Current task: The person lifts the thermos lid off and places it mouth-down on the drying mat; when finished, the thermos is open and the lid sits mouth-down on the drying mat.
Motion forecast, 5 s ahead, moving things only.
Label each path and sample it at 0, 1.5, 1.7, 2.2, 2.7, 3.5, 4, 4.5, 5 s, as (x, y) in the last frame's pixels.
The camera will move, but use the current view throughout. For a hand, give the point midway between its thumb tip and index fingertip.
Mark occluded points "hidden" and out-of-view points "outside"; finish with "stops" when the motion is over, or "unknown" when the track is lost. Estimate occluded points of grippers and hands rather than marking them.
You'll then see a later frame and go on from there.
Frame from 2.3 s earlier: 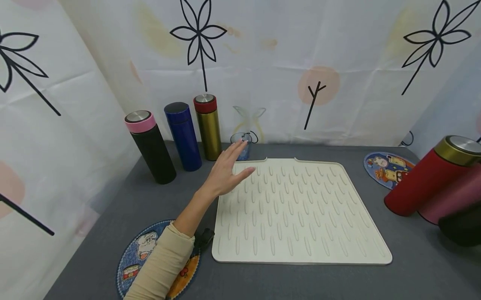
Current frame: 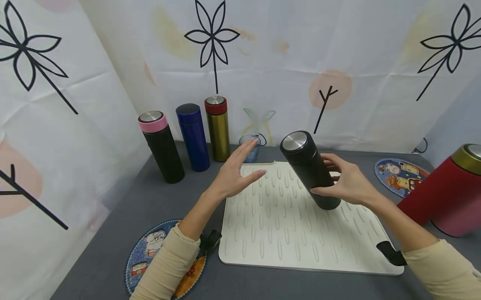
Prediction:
black thermos body: (314, 176) (294, 175) (294, 176) (294, 176) (292, 175) (294, 184) (293, 180) (293, 181) (296, 196)
black lid with steel top: (297, 145) (265, 168) (266, 169) (266, 169) (263, 168) (268, 176) (265, 168) (265, 167) (264, 180)
left hand: (261, 156) (269, 169) (270, 169) (271, 167) (268, 163) (268, 177) (267, 167) (265, 166) (264, 180)
right hand: (315, 174) (297, 178) (297, 178) (298, 178) (297, 176) (297, 189) (296, 185) (296, 187) (293, 198)

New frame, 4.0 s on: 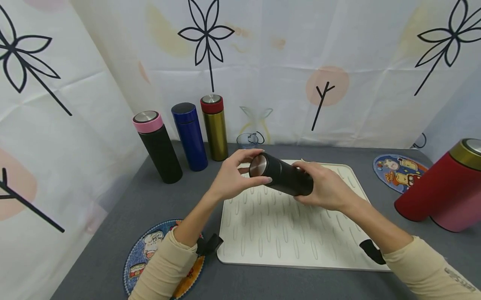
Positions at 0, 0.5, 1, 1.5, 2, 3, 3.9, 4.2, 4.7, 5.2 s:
black thermos body: (290, 178) (290, 179) (294, 194) (293, 189) (292, 186) (292, 183) (291, 174) (309, 174) (322, 177) (335, 179)
black lid with steel top: (262, 167) (262, 166) (261, 179) (262, 173) (261, 168) (262, 165) (253, 154) (250, 156) (248, 165) (249, 170)
left hand: (264, 166) (262, 164) (261, 179) (261, 174) (262, 169) (262, 164) (251, 152) (248, 153) (245, 158) (248, 163)
right hand: (294, 183) (294, 185) (291, 196) (292, 192) (291, 190) (291, 187) (296, 181) (311, 175) (326, 175) (339, 178)

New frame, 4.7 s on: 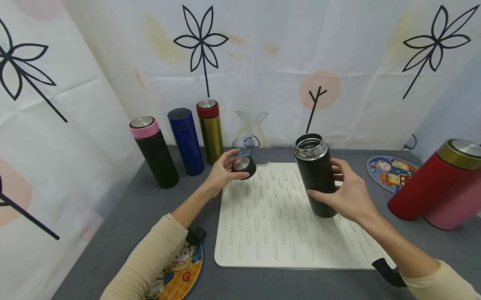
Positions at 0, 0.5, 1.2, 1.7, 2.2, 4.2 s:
black thermos body: (316, 178) (329, 180) (353, 185) (375, 189) (408, 196) (470, 229)
black lid with steel top: (243, 167) (245, 173) (243, 176) stops
left hand: (241, 162) (244, 166) (245, 171) (244, 172) (240, 161) (237, 161)
right hand: (320, 176) (333, 179) (357, 183) (376, 189) (408, 197) unknown

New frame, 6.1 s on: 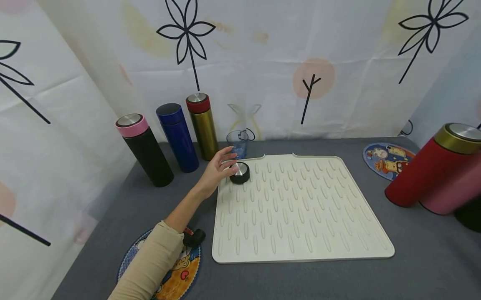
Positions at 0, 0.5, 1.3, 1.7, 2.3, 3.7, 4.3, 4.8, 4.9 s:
red thermos body: (422, 173) (422, 173) (422, 173) (422, 173) (430, 176) (399, 177) (361, 173) (323, 175) (319, 176)
gold lid with steel top: (458, 137) (458, 137) (458, 137) (458, 137) (458, 137) (401, 142) (339, 154) (301, 163) (297, 164)
left hand: (233, 157) (233, 158) (232, 158) (231, 157) (231, 158) (232, 158) (236, 160) (244, 164) (246, 166)

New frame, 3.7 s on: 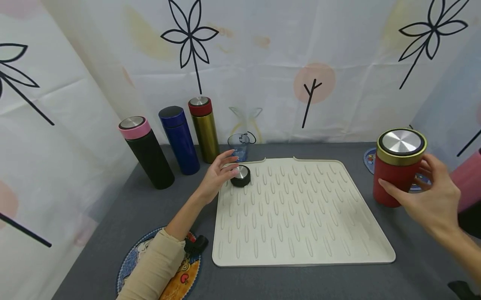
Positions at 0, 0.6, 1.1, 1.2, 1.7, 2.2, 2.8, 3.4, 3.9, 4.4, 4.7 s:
red thermos body: (394, 178) (359, 174) (325, 177) (321, 178) (300, 185) (300, 188) (299, 185) (302, 182) (303, 187) stops
gold lid with steel top: (401, 147) (339, 158) (302, 166) (298, 167) (275, 178) (266, 184) (262, 180) (266, 176) (267, 177) (266, 184) (267, 182)
left hand: (233, 160) (237, 163) (245, 167) (247, 168) (260, 176) (269, 184) (266, 181) (269, 177) (269, 176) (265, 184) (267, 177)
right hand: (402, 167) (352, 174) (324, 179) (320, 180) (299, 187) (291, 189) (304, 188) (313, 187) (313, 191) (311, 197) (312, 197)

